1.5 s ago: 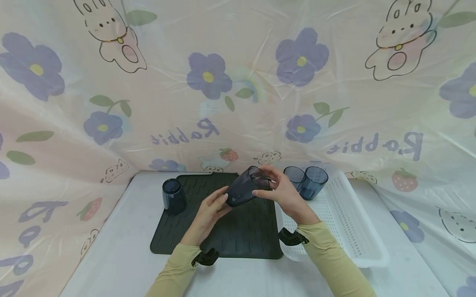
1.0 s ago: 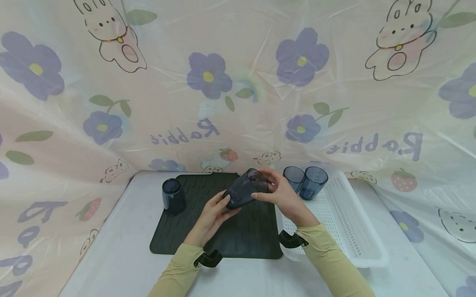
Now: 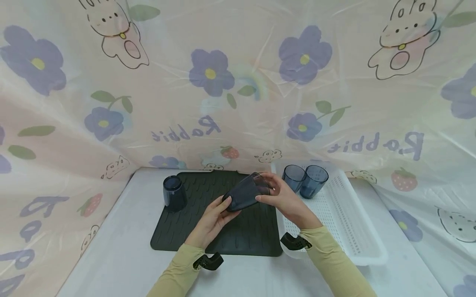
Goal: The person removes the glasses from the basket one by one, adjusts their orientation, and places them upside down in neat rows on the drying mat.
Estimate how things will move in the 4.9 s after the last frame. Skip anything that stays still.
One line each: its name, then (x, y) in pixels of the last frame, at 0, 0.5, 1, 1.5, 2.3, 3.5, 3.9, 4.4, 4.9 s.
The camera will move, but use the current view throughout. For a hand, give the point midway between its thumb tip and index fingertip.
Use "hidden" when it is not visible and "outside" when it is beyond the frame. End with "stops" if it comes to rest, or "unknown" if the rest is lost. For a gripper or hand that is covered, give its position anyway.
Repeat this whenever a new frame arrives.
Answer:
dark smoky-blue glass tumbler: (246, 192) (242, 194) (238, 194) (233, 197) (213, 196) (204, 195) stops
left hand: (233, 198) (228, 198) (225, 197) (218, 197) (200, 198) (189, 191) stops
right hand: (260, 186) (258, 190) (259, 191) (260, 191) (279, 184) (314, 177) (320, 178) (330, 179) (337, 177)

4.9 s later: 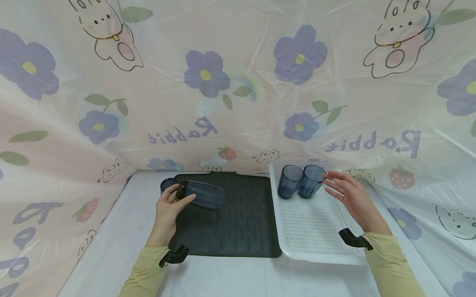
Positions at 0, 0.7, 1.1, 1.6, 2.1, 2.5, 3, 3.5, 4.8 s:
left hand: (187, 191) (187, 190) (191, 190) (196, 190) stops
right hand: (334, 177) (341, 174) (343, 173) (344, 174) (343, 174) (341, 174) (339, 173) (336, 171) (329, 169)

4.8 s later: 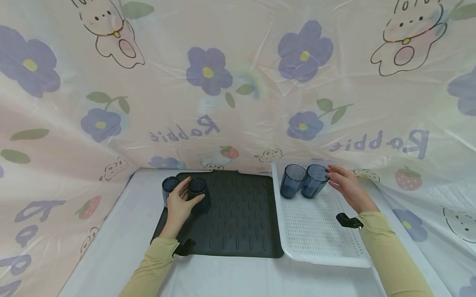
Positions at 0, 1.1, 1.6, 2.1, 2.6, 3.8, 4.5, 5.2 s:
right hand: (333, 169) (324, 172) (323, 173) (322, 173) (321, 173) (320, 176) (321, 177) (326, 176)

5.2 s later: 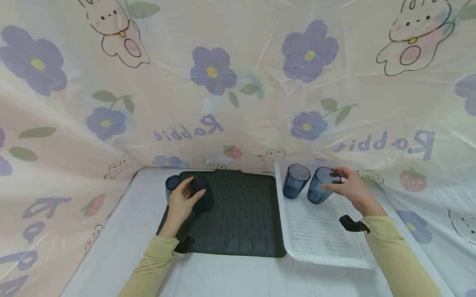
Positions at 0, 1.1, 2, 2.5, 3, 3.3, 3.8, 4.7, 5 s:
blue glass tumbler: (322, 185) (317, 181) (298, 179) (288, 180) (280, 181) (279, 182) (279, 183) (274, 179) (272, 179)
left hand: (200, 184) (199, 185) (199, 185) (199, 184) (198, 183) (198, 184) (197, 184) (199, 178) (209, 177)
right hand: (330, 176) (328, 173) (315, 172) (303, 174) (298, 175) (296, 176) (296, 177) (292, 173) (291, 172)

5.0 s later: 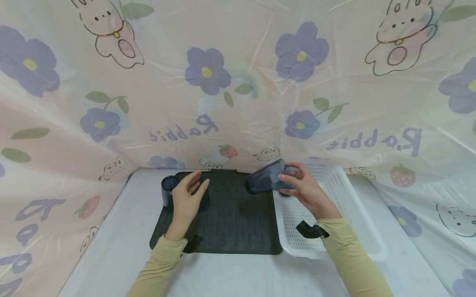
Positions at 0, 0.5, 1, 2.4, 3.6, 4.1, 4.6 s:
blue glass tumbler: (267, 177) (264, 177) (260, 177) (252, 183) (247, 189) stops
left hand: (205, 176) (220, 178) (225, 179) (238, 184) (232, 186) (230, 186) (227, 187)
right hand: (285, 170) (283, 169) (280, 171) (271, 176) (268, 187) stops

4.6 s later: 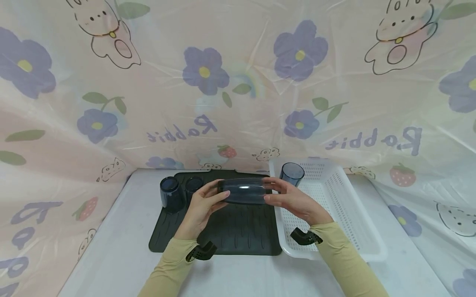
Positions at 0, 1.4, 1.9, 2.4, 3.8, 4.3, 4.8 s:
blue glass tumbler: (244, 191) (231, 196) (228, 197) (223, 196) stops
right hand: (266, 189) (285, 178) (295, 176) (305, 174) stops

